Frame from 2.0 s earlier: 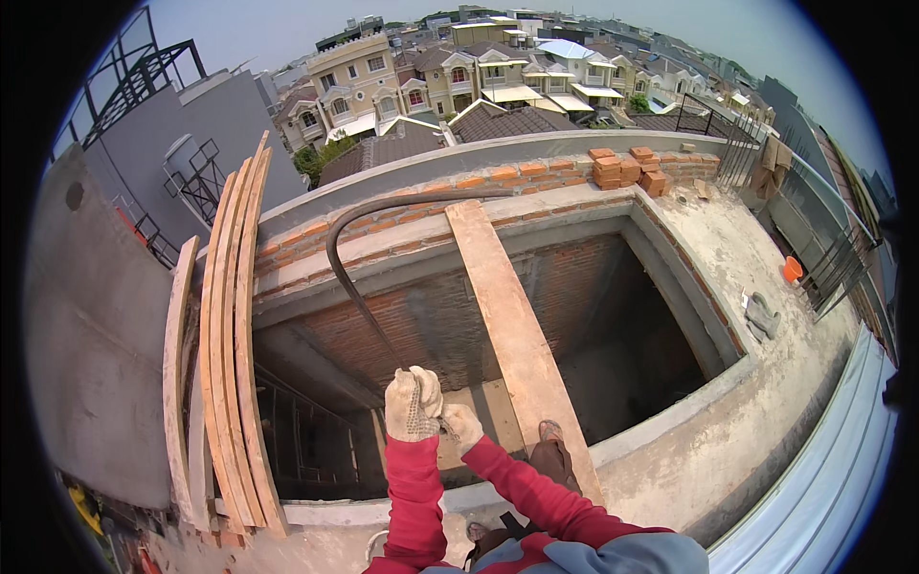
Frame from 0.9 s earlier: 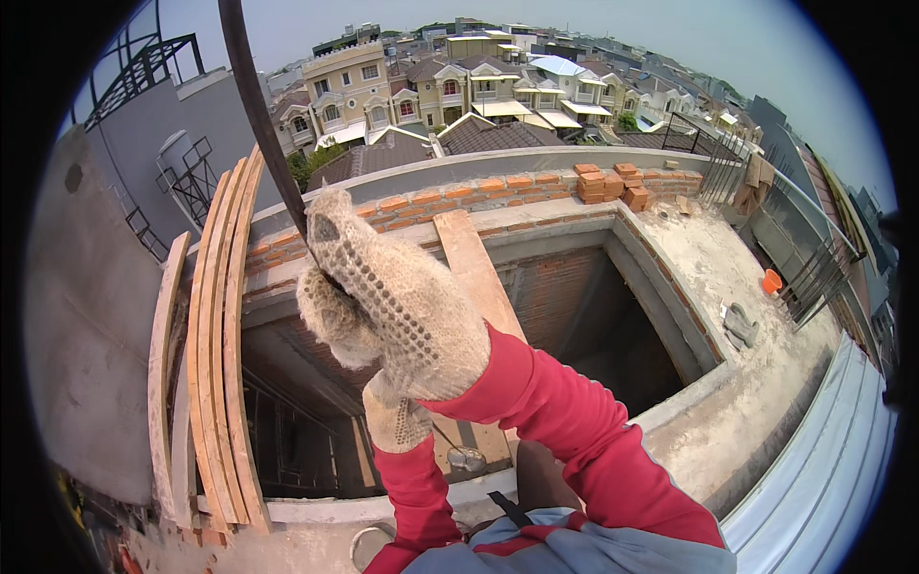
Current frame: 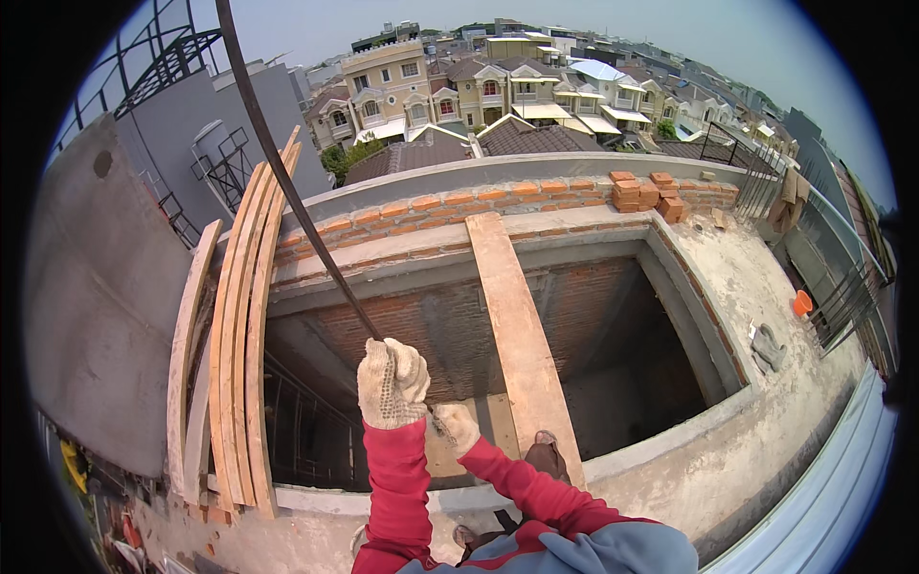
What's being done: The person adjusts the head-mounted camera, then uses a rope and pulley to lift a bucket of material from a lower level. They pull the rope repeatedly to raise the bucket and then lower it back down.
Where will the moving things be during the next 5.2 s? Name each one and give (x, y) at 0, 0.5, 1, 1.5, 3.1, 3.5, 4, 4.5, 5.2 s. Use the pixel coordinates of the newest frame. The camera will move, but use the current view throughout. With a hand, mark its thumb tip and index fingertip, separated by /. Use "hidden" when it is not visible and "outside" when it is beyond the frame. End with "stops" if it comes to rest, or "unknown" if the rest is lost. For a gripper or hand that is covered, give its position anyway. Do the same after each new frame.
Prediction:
long hooked metal rod: (330, 267) (357, 281) (447, 247) (370, 336) (410, 318) (343, 352) (377, 325) (408, 367) (325, 571)
mortar-coated bucket of mortar: hidden hidden (434, 475) (428, 475) (386, 489) (379, 485) (427, 465) (441, 462) outside
left hand: (360, 342)/(399, 378) (359, 309)/(399, 351) (400, 372)/(439, 362) (391, 384)/(412, 397) (418, 415)/(438, 423) (334, 362)/(378, 395) (347, 354)/(391, 385) (364, 289)/(391, 332) (130, 471)/(167, 502)
right hand: (434, 406)/(437, 429) (428, 394)/(429, 415) (445, 274)/(424, 331) (357, 248)/(345, 271) (385, 340)/(384, 395) (360, 262)/(340, 287) (425, 409)/(420, 416) (424, 367)/(416, 383) (226, 532)/(189, 517)

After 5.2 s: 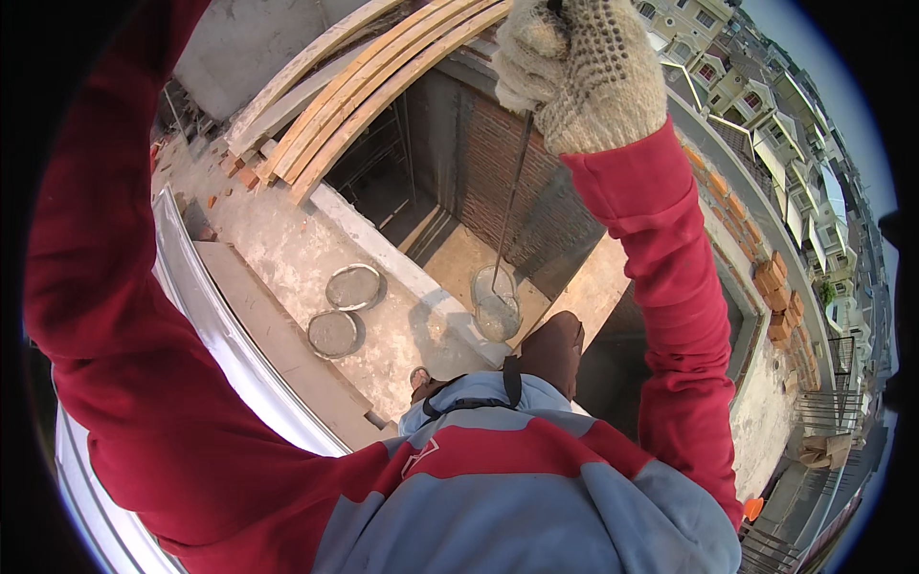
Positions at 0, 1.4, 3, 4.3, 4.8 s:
long hooked metal rod: (523, 151) (162, 342) (346, 251) (643, 292) (668, 268)
mortar-coated bucket of mortar: (495, 303) (239, 439) (375, 357) stops
left hand: outside (110, 333)/(126, 350) (136, 146)/(149, 179) (655, 243)/(650, 254) (680, 246)/(678, 258)
right hand: outside (196, 338)/(197, 335) (530, 344)/(536, 353) (607, 464)/(602, 470) (608, 439)/(593, 446)

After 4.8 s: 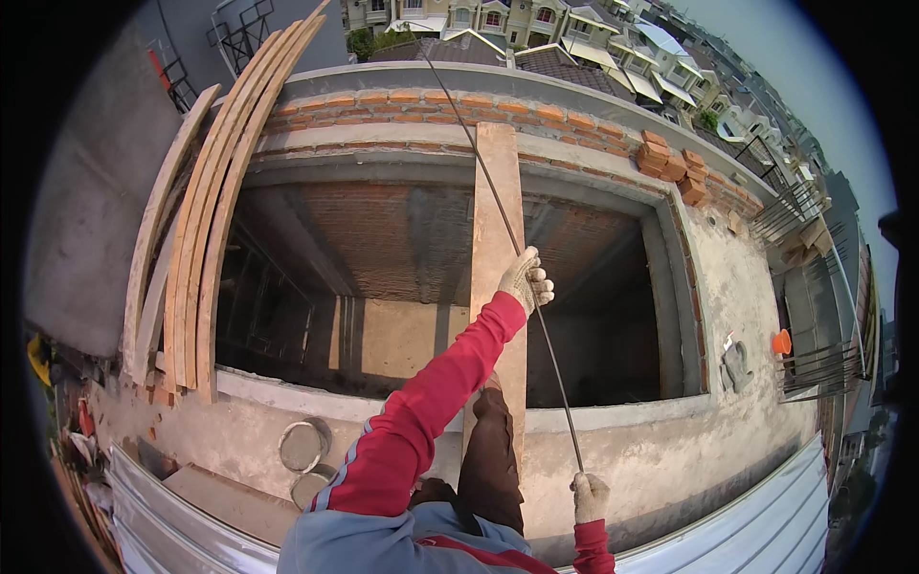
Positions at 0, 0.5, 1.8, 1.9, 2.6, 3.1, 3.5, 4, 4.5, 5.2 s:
long hooked metal rod: (528, 280) (541, 204) (549, 339) (555, 361) (553, 431) (450, 453) (419, 455) (483, 402) (463, 396) (463, 396)
left hand: (528, 247)/(534, 260) (353, 319)/(362, 325) (422, 427)/(431, 433) (461, 448)/(467, 450) (531, 543)/(534, 522) (511, 555)/(509, 543) (522, 539)/(516, 532) (478, 508)/(475, 502) (456, 507)/(453, 503) (464, 511)/(462, 509)
right hand: (580, 474)/(571, 488) (543, 203)/(537, 212) (544, 360)/(534, 373) (549, 377)/(537, 389) (533, 446)/(518, 459) (504, 448)/(490, 459) (501, 470)/(501, 471) (495, 465)/(499, 457) (502, 487)/(504, 494) (511, 458)/(531, 460)

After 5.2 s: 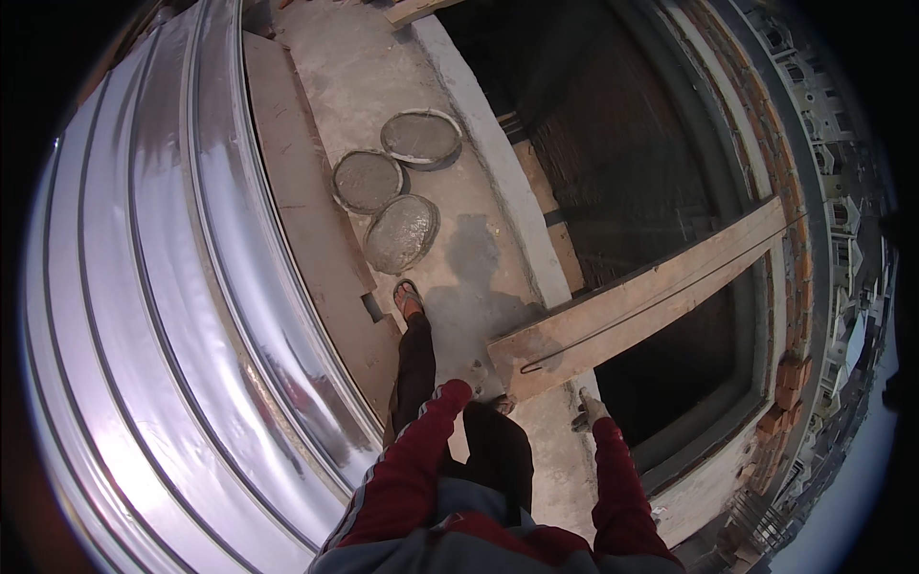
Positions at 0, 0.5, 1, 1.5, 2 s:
left hand: (484, 371)/(482, 366) (326, 287)/(329, 276) (366, 272)/(360, 271) (344, 164)/(326, 155) (376, 180)/(373, 196)
right hand: (583, 389)/(579, 407) (446, 230)/(460, 233) (458, 139)/(474, 152) (438, 112)/(430, 122) (444, 92)/(445, 103)

